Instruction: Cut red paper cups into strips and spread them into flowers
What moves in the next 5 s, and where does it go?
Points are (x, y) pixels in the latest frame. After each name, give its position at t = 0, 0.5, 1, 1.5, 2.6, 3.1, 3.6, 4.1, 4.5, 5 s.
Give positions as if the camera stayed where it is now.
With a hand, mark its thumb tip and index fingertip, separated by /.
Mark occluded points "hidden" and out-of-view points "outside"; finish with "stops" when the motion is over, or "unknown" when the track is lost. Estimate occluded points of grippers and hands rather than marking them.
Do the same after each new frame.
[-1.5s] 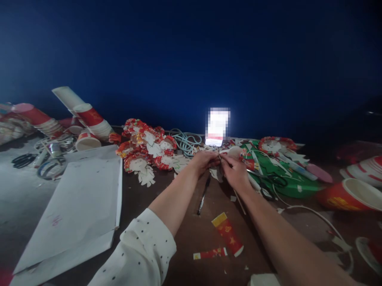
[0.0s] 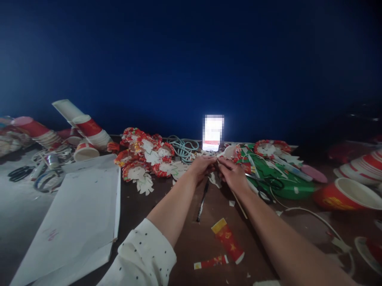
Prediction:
red and white paper cup flower: (230, 153) (228, 155) (226, 155) (216, 158) (223, 159) (222, 160) (222, 161) (220, 163) (226, 161) (229, 159)
thin wooden stick: (235, 195) (233, 199) (233, 197) (235, 196) (238, 195) (236, 196) (237, 197) (232, 197) (229, 192) (223, 193)
right hand: (218, 163)/(215, 157) (216, 164)/(215, 156) (217, 164)/(215, 157) (218, 163)/(217, 164) (218, 165)/(218, 161) (217, 165)/(217, 163) (218, 164)/(219, 165) (216, 166)/(214, 165) (219, 162)/(221, 163) (223, 159)/(223, 158)

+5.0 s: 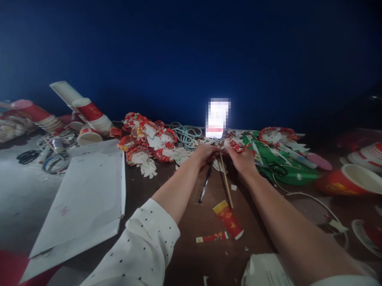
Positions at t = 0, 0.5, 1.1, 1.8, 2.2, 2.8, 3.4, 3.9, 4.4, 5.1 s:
red and white paper cup flower: (233, 145) (233, 145) (234, 145) (233, 144) (232, 143) (230, 141) (228, 141) (226, 141) stops
thin wooden stick: (226, 178) (227, 179) (225, 178) (226, 178) (225, 177) (229, 179) (233, 178) (231, 176) (233, 177) (239, 178)
left hand: (221, 148)/(219, 149) (222, 148)/(220, 150) (220, 148)/(219, 149) (221, 147)/(219, 148) (224, 145)/(220, 149) (223, 145)/(220, 150) (223, 145)/(221, 148) (220, 143)/(219, 146) (222, 142)/(220, 147) (220, 139)/(218, 144)
right hand: (227, 145)/(227, 145) (227, 147)/(229, 145) (225, 149)/(226, 147) (221, 149)/(226, 146) (222, 150)/(225, 146) (220, 151)/(223, 144) (218, 150)/(223, 145) (217, 151)/(220, 146) stops

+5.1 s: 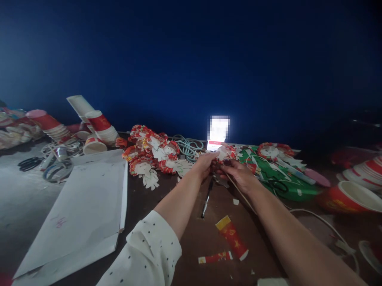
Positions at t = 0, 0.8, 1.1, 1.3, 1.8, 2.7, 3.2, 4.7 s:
red and white paper cup flower: (226, 154) (211, 147) (220, 152) (228, 156) (222, 174) (220, 179) stops
thin wooden stick: (241, 191) (233, 212) stops
left hand: (221, 152)/(219, 157) (217, 150)/(215, 151) (228, 156)/(224, 154) (237, 160)/(232, 156) (223, 160)/(221, 160) (220, 169)/(222, 165) (219, 170)/(223, 165) (224, 173)/(222, 169)
right hand: (219, 166)/(221, 161) (220, 166)/(219, 163) (228, 157)/(230, 155) (235, 156)/(235, 155) (222, 167)/(221, 169) (223, 173)/(221, 169) (221, 174)/(220, 171) (222, 175)/(217, 171)

